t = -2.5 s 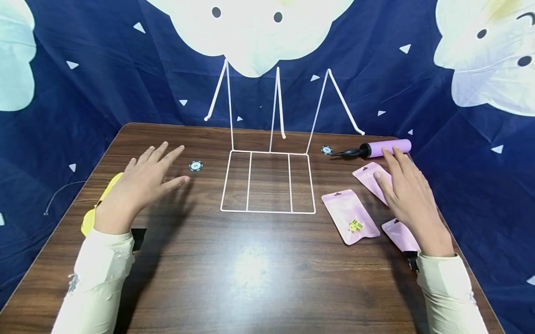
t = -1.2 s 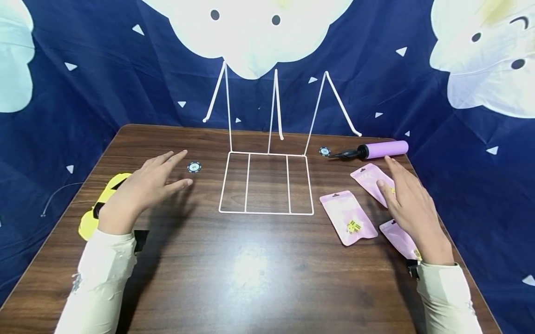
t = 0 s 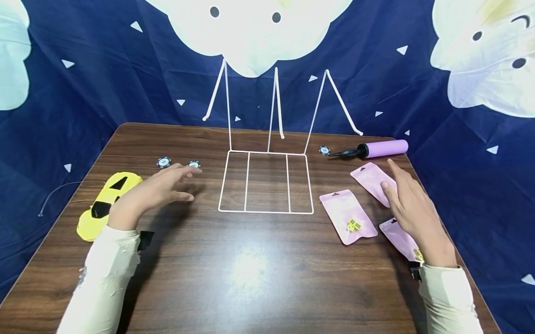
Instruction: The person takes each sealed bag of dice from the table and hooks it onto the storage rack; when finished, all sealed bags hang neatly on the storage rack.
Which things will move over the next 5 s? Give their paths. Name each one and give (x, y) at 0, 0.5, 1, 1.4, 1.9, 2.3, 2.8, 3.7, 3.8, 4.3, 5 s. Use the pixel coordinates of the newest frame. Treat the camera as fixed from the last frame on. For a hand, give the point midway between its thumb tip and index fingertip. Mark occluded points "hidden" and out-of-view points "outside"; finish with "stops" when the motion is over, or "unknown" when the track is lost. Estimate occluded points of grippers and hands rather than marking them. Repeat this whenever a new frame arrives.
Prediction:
pink sealed bag of yellow dice: (405, 241) (405, 241) (405, 241) (405, 241) (405, 241) (405, 241) (405, 241) (405, 241) (405, 241) (405, 241) (416, 247)
left hand: (189, 185) (196, 195) (205, 204) (207, 206) (208, 208) (210, 210) (209, 210) (213, 211) stops
right hand: (381, 169) (383, 172) (383, 181) (385, 187) (387, 195) (394, 203) (404, 212) (414, 229) (416, 230) (423, 234) (422, 237)

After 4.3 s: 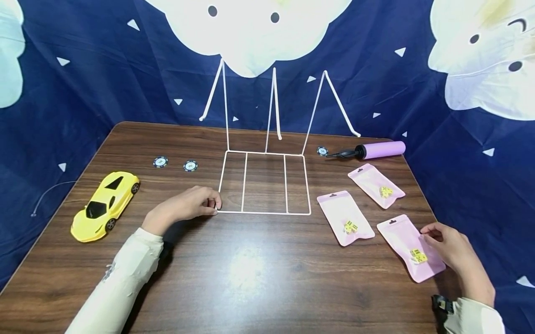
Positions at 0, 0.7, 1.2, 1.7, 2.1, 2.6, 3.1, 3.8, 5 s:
pink sealed bag of yellow dice: (410, 247) (410, 249) (411, 248) (414, 243) (414, 240) (415, 232) (417, 223) (417, 208) (423, 190)
right hand: (419, 236) (418, 238) (421, 238) (425, 233) (427, 231) (431, 224) (434, 217) (438, 206) (447, 186)

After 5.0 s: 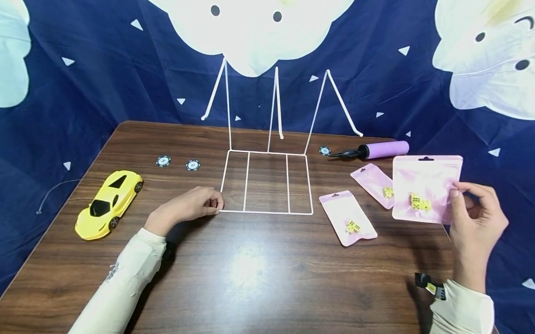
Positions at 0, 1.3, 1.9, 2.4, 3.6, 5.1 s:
pink sealed bag of yellow dice: (425, 189) (421, 179) (418, 177) (408, 175) (371, 175) (337, 173)
right hand: (451, 187) (444, 179) (442, 177) (431, 174) (395, 171) (360, 167)

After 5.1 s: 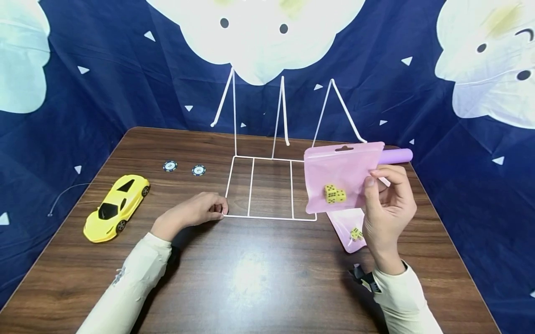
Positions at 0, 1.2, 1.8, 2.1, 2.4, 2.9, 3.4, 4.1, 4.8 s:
pink sealed bag of yellow dice: (341, 178) (311, 178) (292, 179) (293, 179) (294, 179) (290, 180) (285, 175) (259, 170) (242, 168)
left hand: (216, 217) (215, 217) (215, 217) (211, 214) (200, 205) (182, 189) (175, 178) (163, 179) (163, 181)
right hand: (364, 173) (335, 172) (316, 171) (318, 172) (318, 171) (315, 171) (309, 167) (283, 163) (267, 161)

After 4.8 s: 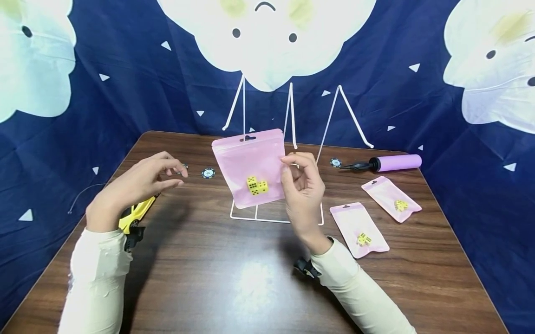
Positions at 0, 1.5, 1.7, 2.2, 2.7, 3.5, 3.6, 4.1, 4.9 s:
pink sealed bag of yellow dice: (252, 169) (233, 159) (233, 158) (232, 144) stops
left hand: (175, 182) (175, 183) (174, 183) (175, 184) (178, 186) (190, 193) (192, 194) (198, 197) (209, 205)
right hand: (275, 163) (254, 153) (256, 153) (267, 155) (276, 161) (317, 175) (321, 176) (338, 181) (353, 185)

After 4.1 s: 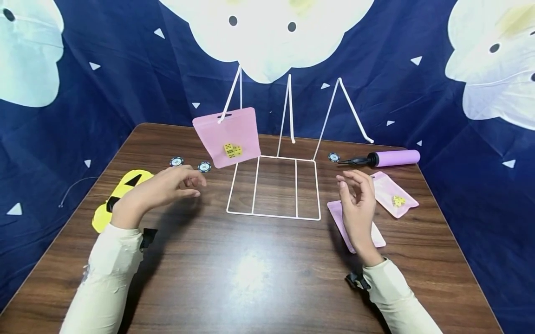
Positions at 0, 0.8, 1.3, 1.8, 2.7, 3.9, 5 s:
left hand: (193, 192) (204, 201) (211, 206) (215, 210) (219, 211) stops
right hand: (337, 178) (352, 181) (353, 182) (357, 184) (364, 190) (372, 205) (372, 219)

